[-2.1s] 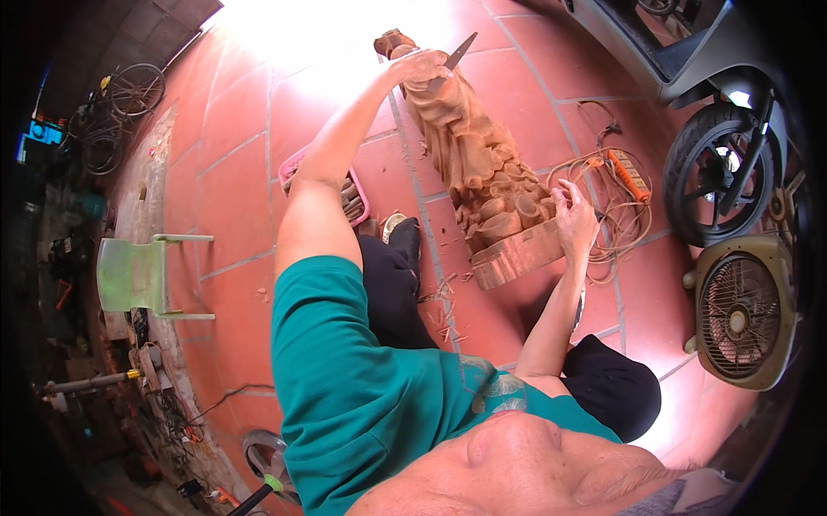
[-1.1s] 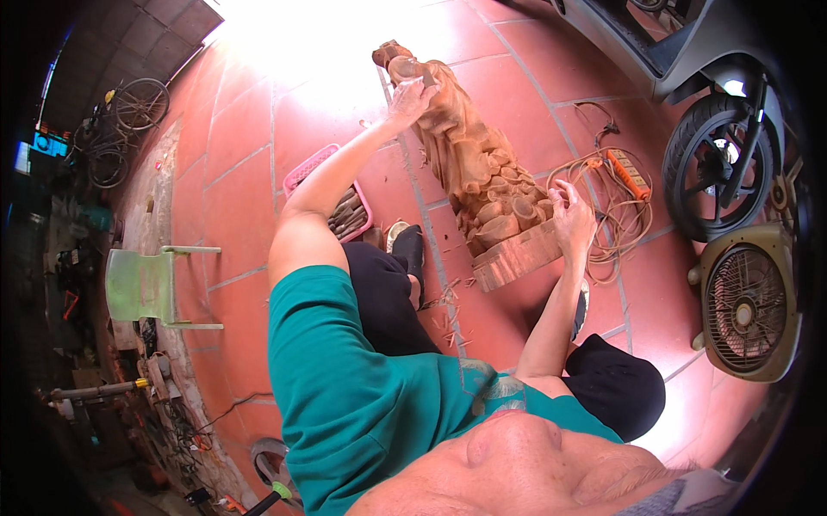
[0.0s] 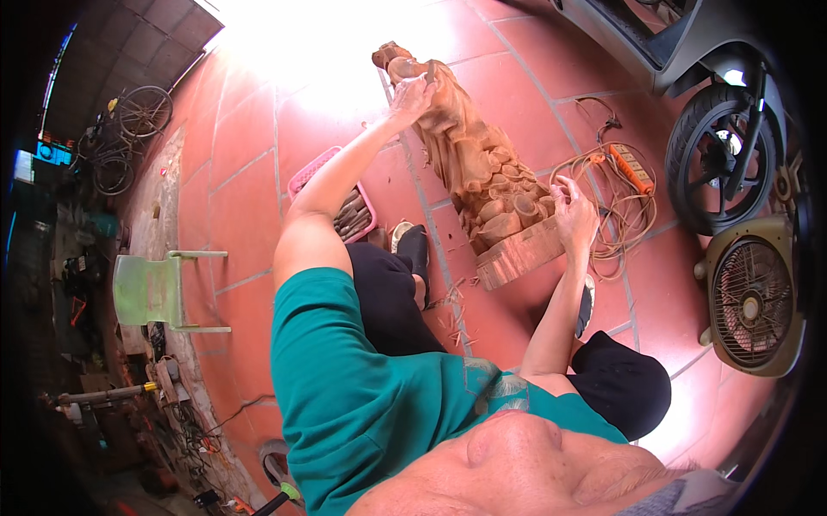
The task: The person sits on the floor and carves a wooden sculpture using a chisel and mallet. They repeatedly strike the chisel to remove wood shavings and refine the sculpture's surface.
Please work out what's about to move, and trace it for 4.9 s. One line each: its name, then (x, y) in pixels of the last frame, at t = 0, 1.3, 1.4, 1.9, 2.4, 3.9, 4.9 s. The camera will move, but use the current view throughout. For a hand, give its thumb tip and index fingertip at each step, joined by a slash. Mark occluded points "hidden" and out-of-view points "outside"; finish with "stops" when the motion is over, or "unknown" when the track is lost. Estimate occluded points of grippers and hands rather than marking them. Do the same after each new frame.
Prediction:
flat metal chisel: (430, 74) (465, 93) (464, 87) (461, 62) (466, 64) (433, 74) (422, 93)
left hand: (437, 82)/(429, 85) (458, 94)/(454, 98) (456, 91)/(454, 93) (453, 81)/(443, 84) (459, 81)/(454, 79) (447, 90)/(443, 95) (447, 118)/(449, 116)
right hand: (554, 187)/(560, 179) (553, 187)/(558, 178) (553, 187)/(558, 178) (552, 186)/(557, 178) (554, 188)/(558, 179) (551, 176)/(552, 171) (524, 167)/(520, 162)

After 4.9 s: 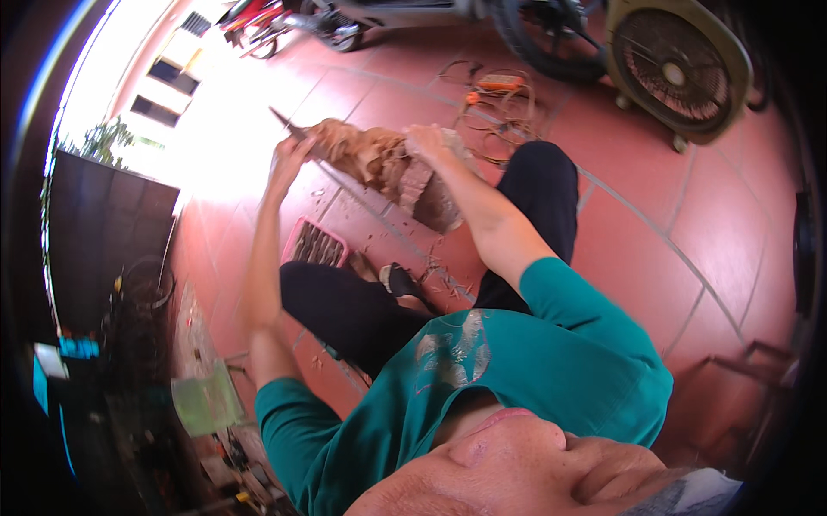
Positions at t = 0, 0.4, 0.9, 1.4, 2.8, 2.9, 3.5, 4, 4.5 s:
flat metal chisel: (295, 132) (285, 164) (328, 200) (341, 176) (356, 202) (353, 200) (345, 178) (348, 171) (351, 166)
left hand: (313, 134)/(320, 134) (293, 153)/(299, 153) (332, 183)/(335, 182) (346, 165)/(348, 165) (361, 187)/(364, 185) (358, 185)/(362, 184) (348, 167)/(351, 166) (354, 160)/(354, 165) (362, 162)/(360, 165)
right hand: (407, 138)/(406, 137) (400, 141)/(403, 136) stops

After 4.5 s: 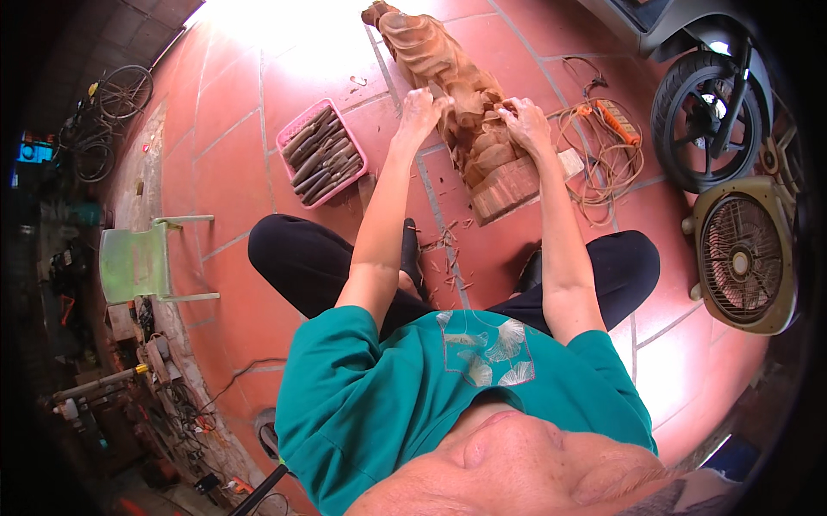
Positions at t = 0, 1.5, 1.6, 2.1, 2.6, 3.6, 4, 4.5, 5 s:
flat metal chisel: (434, 93) (445, 79) (451, 84) (408, 82) (406, 85) (427, 103) (428, 96) (409, 86) (416, 77)
left hand: (449, 98)/(444, 98) (451, 88)/(440, 89) (457, 101)/(444, 102) (428, 80)/(429, 87) (426, 85)/(430, 85) (445, 101)/(446, 96) (444, 91)/(444, 87) (427, 84)/(428, 80) (435, 79)/(430, 80)

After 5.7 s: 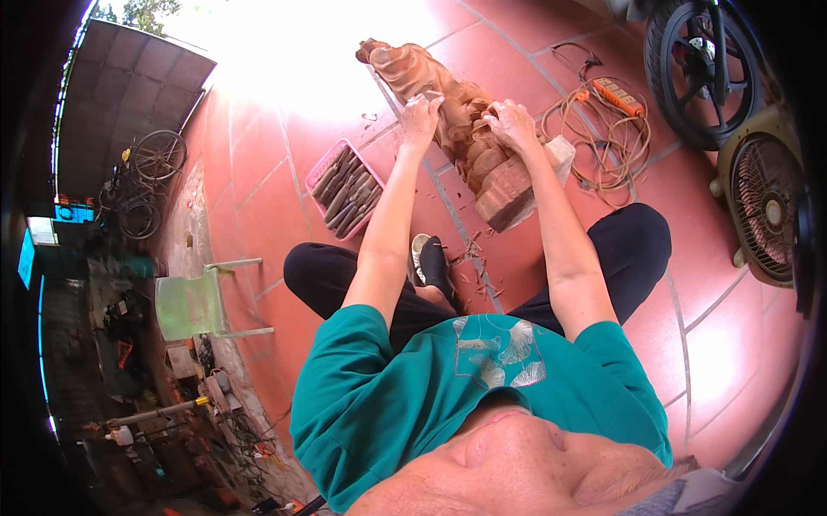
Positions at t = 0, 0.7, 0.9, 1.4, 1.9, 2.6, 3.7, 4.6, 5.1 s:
flat metal chisel: (424, 97) (448, 94) (433, 85) (452, 87) (440, 103) (423, 106) (414, 109) (428, 95) (426, 91)
left hand: (445, 96)/(432, 105) (461, 102)/(443, 108) (444, 96)/(434, 102) (464, 99)/(449, 108) (452, 113)/(437, 118) (440, 110)/(436, 116) (434, 112)/(437, 114) (446, 104)/(439, 108) (448, 99)/(444, 100)

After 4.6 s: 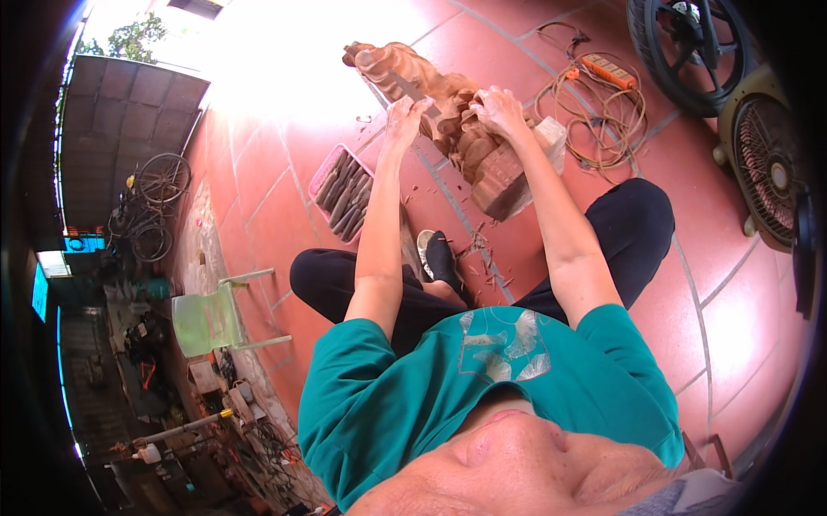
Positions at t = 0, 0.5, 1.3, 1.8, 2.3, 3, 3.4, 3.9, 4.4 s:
flat metal chisel: (412, 93) (409, 90) (434, 110) (441, 114) (437, 110) (430, 104) (431, 107) (434, 110) (449, 97)
left hand: (430, 99)/(424, 105) (432, 94)/(429, 96) (445, 109)/(445, 108) (454, 113)/(452, 113) (448, 112)/(448, 111) (447, 106)/(446, 110) (447, 106)/(446, 108) (450, 109)/(449, 111) (457, 104)/(449, 109)

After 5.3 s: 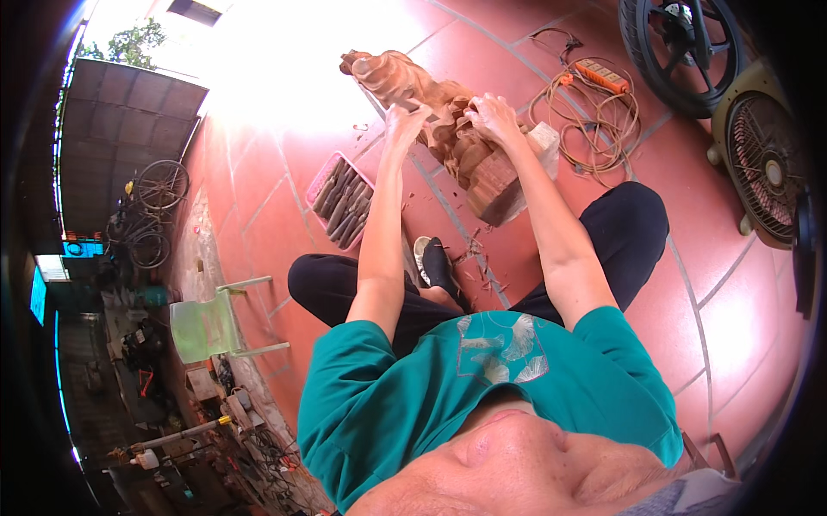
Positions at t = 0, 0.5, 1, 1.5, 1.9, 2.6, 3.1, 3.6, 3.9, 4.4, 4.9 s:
flat metal chisel: (408, 106) (391, 135) (390, 140) (401, 128) (402, 140) (396, 142) (411, 150) (414, 126) (422, 134) (429, 132) (424, 129)
left hand: (430, 109)/(430, 114) (417, 122)/(416, 122) (410, 129)/(412, 130) (419, 113)/(418, 109) (419, 127)/(420, 123) (416, 122)/(418, 120) (428, 135)/(430, 134) (426, 117)/(422, 114) (432, 129)/(431, 125) (435, 130)/(434, 125) (436, 127)/(428, 118)
right hand: (470, 112)/(475, 106) (471, 113)/(475, 108) (472, 112)/(477, 108) (475, 111)/(479, 106) (478, 111)/(484, 105) (472, 121)/(481, 103) (478, 128)/(483, 104) (480, 133)/(480, 106) unknown

